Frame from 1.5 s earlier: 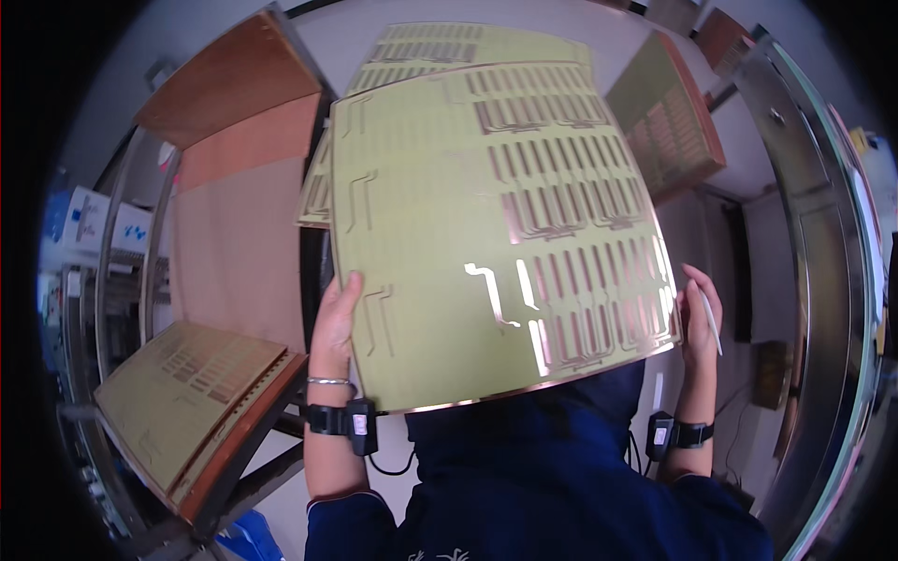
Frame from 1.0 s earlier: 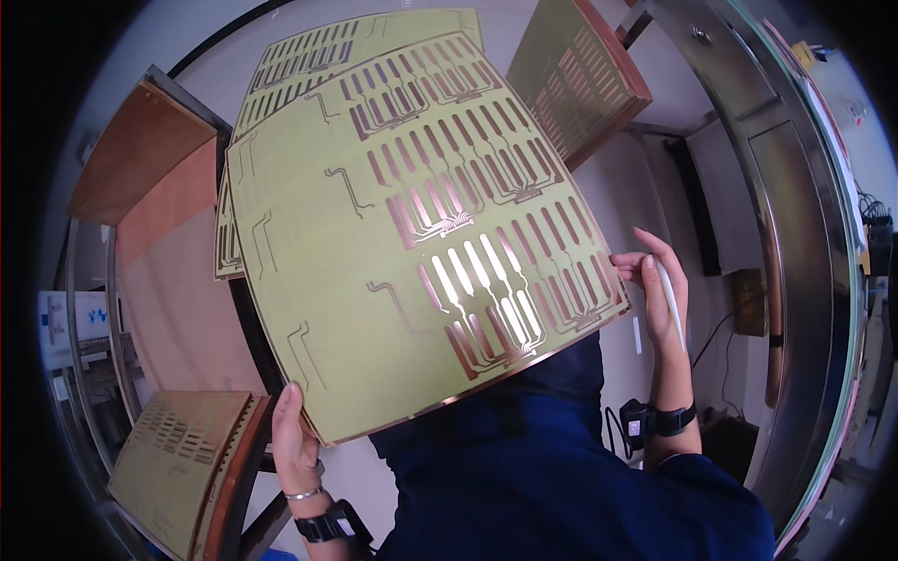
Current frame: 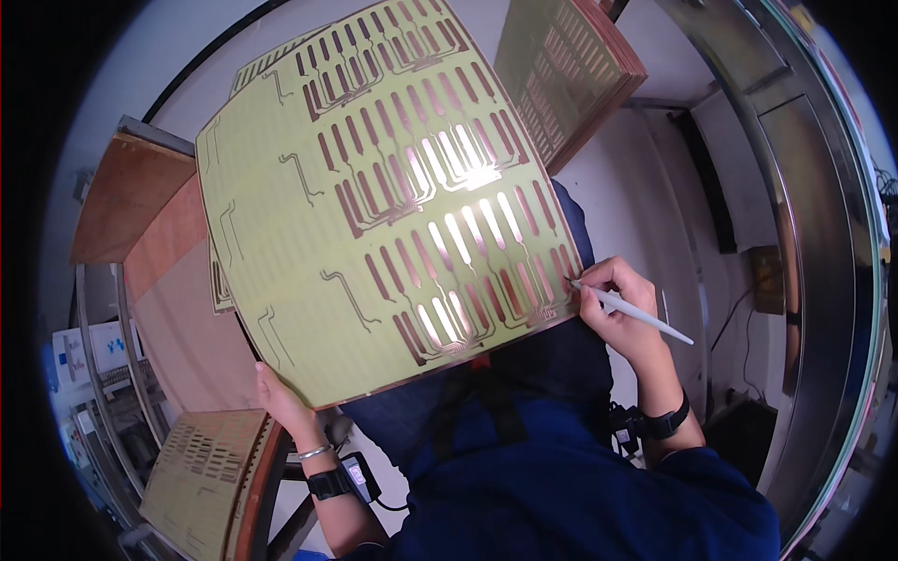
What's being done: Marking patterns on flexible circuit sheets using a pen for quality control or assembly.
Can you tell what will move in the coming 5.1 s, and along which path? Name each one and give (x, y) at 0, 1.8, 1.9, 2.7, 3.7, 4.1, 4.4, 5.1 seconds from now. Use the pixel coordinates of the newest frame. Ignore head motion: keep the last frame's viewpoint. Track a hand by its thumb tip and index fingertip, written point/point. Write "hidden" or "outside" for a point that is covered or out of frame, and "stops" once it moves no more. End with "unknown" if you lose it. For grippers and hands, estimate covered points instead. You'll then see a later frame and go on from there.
green circuit sheet with copper traces: (376, 192) (319, 170) (320, 170) (341, 175) (356, 209) (367, 246) (366, 250) (443, 236)
white pen-shaped tool: (631, 310) (624, 155) (626, 157) (705, 221) (702, 258) (689, 219) (697, 220) hidden
left hand: (258, 364)/(277, 354) (241, 384)/(276, 356) (240, 380)/(274, 353) (245, 341)/(254, 323) (240, 378)/(251, 366) (246, 379)/(260, 370) (231, 377)/(245, 355) (214, 362)/(201, 335)
right hand: (582, 288)/(592, 285) (569, 116)/(540, 115) (571, 116)/(543, 116) (667, 157)/(640, 132) (653, 228)/(633, 233) (640, 170)/(619, 168) (651, 169)/(623, 165) (694, 76)/(696, 49)

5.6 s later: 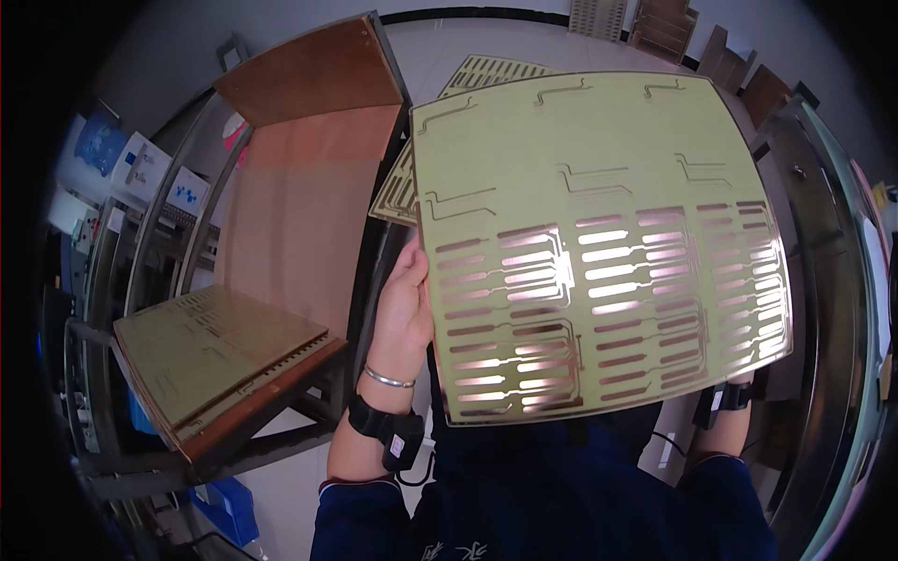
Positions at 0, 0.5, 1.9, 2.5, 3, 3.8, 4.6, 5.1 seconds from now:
green circuit sheet with copper traces: (603, 231) (559, 209) (579, 165) (515, 178) (418, 156) (198, 341) (214, 331) (214, 331)
green circuit sheet with copper traces: (484, 74) (484, 74) (484, 74) (484, 74) (484, 74) (484, 74) (513, 169) (533, 205)
white pen-shaped tool: hidden (752, 345) (738, 354) (738, 354) (717, 237) (691, 261) (612, 308) (698, 331)
left hand: (420, 246)/(431, 225) (377, 246)/(384, 228) (365, 283)/(367, 262) (370, 290)/(372, 270) (354, 302)/(363, 285) (272, 320)/(260, 304) (362, 210)/(363, 211) (374, 264)/(376, 281)
right hand: (759, 263)/(747, 240) (742, 301)/(729, 278) (720, 319)/(714, 293) (732, 312)/(720, 287) (702, 207)/(674, 167) (655, 227)/(647, 209) (612, 278)/(627, 252) (682, 300)/(680, 279)

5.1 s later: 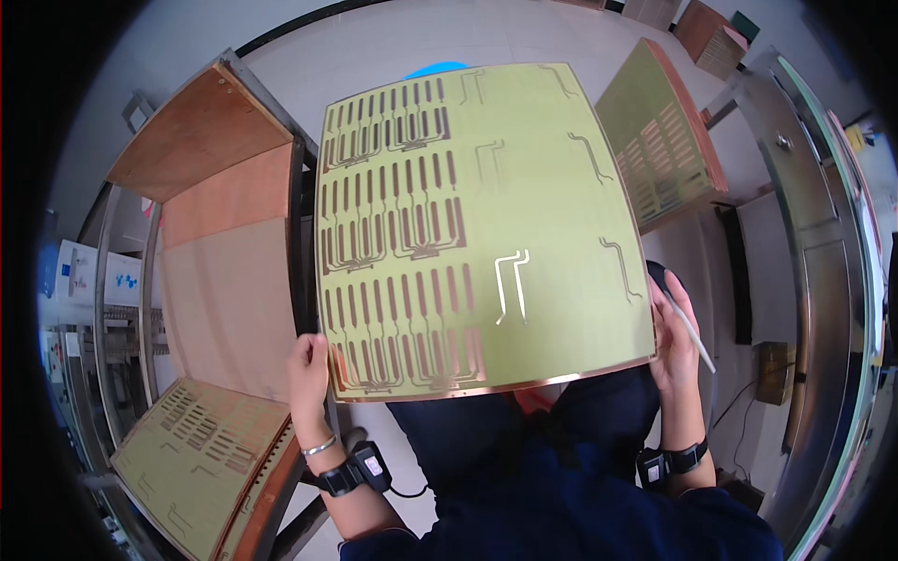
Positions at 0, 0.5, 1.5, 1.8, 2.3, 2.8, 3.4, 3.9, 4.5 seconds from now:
green circuit sheet with copper traces: (477, 224) (490, 226) (511, 237) (511, 237) (511, 237) (513, 219) (532, 218) (526, 219) (513, 208)
white pen-shaped tool: (690, 331) (704, 338) (647, 437) (656, 432) (686, 388) (663, 387) (661, 390) (658, 387) (655, 360)
left hand: (321, 336)/(329, 353) (314, 337)/(339, 334) (550, 426)/(558, 396) (584, 432)/(588, 421) (522, 336)/(530, 315) (513, 314)/(524, 276) (543, 322)/(559, 285) (542, 325)/(557, 289) (541, 323)/(553, 295)
right hand: (669, 303)/(661, 274) (686, 312)/(677, 281) (614, 448)/(609, 438) (618, 442)/(610, 428) (659, 377)/(658, 366) (640, 368)/(647, 356) (638, 370)/(648, 362) (635, 368)/(646, 359) (630, 343)/(635, 331)

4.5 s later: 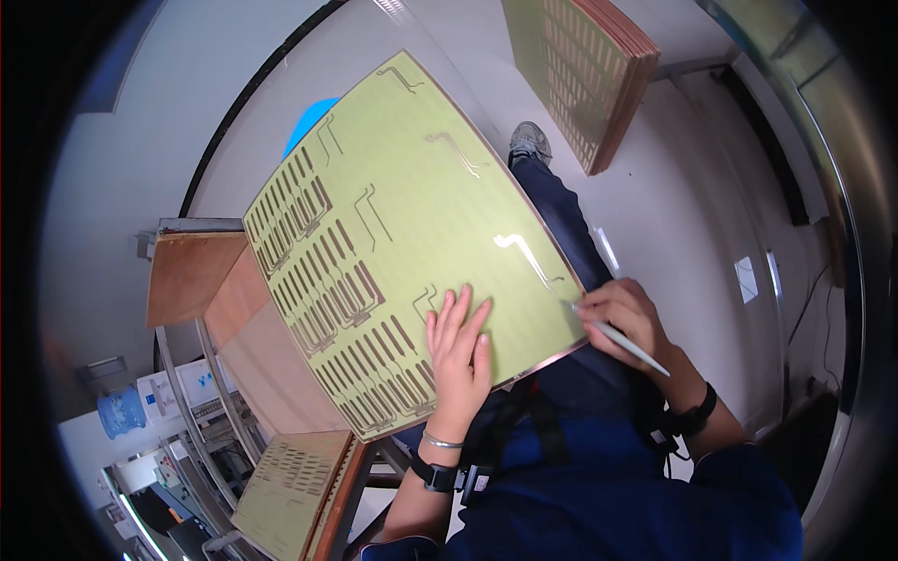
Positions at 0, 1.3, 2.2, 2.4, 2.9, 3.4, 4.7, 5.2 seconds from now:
green circuit sheet with copper traces: (400, 245) (409, 240) (411, 241) (405, 243) (377, 239) (407, 244) (393, 240) (393, 240)
white pen-shaped tool: (624, 341) (595, 352) (581, 271) (523, 334) (537, 166) (454, 158) (432, 197) (434, 196)
left hand: (479, 335)/(484, 302) (336, 387)/(355, 376) (341, 395)/(365, 391) (340, 398)/(364, 394) (347, 400)/(370, 408) (343, 397)/(369, 400) (301, 348)/(322, 346) (303, 348)/(324, 349)
right hand: (590, 326)/(588, 315) (562, 338)/(555, 330) (546, 256)/(540, 244) (519, 324)/(485, 316) (518, 159)/(497, 129) (419, 152)/(424, 167) (412, 198)/(395, 189) (408, 195)/(394, 186)

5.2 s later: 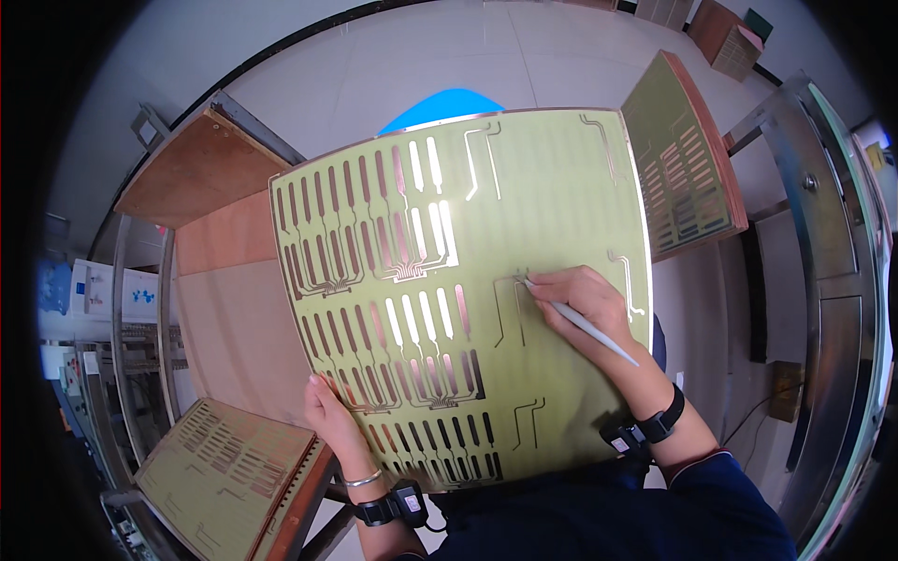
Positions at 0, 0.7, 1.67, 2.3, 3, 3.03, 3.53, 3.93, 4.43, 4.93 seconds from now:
green circuit sheet with copper traces: (466, 302) (462, 301) (454, 289) (459, 289) (525, 173) (528, 180) (525, 249) (528, 280) (542, 233) (542, 233)
white pen-shaped tool: (581, 323) (575, 324) (643, 286) (668, 246) (706, 343) (709, 351) (770, 401) (743, 406) (661, 469) (800, 397)
left hand: (311, 378)/(335, 383) (311, 379)/(335, 385) (312, 380)/(332, 384) (310, 381)/(328, 379) (354, 410)/(380, 383) (358, 409)/(385, 383) (327, 420)/(354, 406) (310, 407)/(342, 403) (617, 498)/(628, 465) (777, 410)/(760, 435)
right hand: (544, 295)/(542, 285) (537, 297)/(537, 288) (599, 260)/(606, 240) (636, 216)/(604, 218) (700, 294)/(683, 257) (705, 305)/(688, 268) (768, 366)/(751, 345) (743, 385)/(761, 353) (655, 502)/(661, 497) (832, 380)/(812, 371)

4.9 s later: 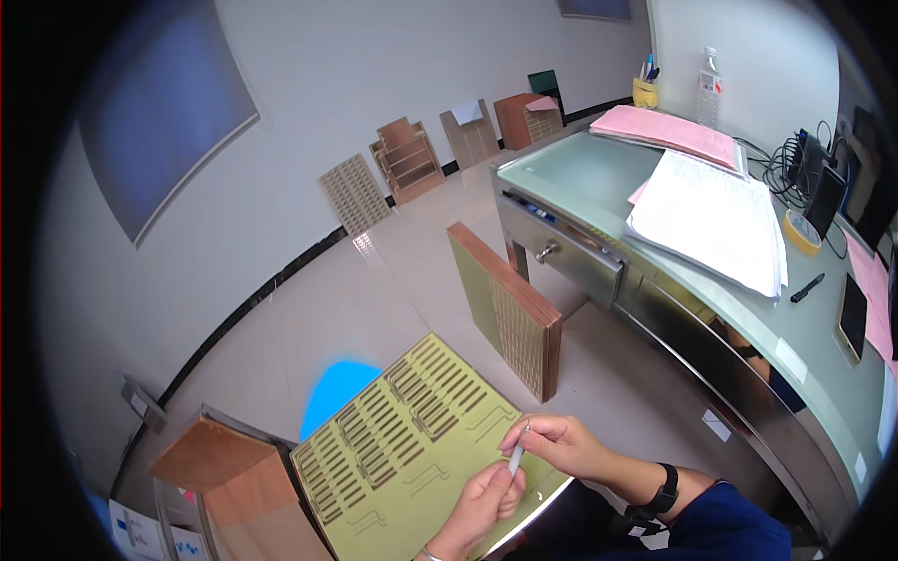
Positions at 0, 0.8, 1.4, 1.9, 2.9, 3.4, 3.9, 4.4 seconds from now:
white pen-shaped tool: (516, 456) (423, 386) (351, 322) (512, 256) (494, 278) (495, 284) stops
metal desk drawer: (558, 254) (558, 254) (558, 254) (550, 254) (548, 268) (545, 265) stops
left hand: (508, 469)/(519, 485) outside (364, 321)/(381, 331) (523, 257)/(535, 265) (505, 277)/(527, 275) (499, 275)/(520, 274) stops
right hand: (520, 438)/(501, 444) (556, 367)/(540, 378) (609, 325)/(609, 310) (601, 272)/(598, 253) (569, 256)/(574, 256) (555, 279)/(554, 266) (551, 277)/(556, 261) (544, 276)/(553, 260)

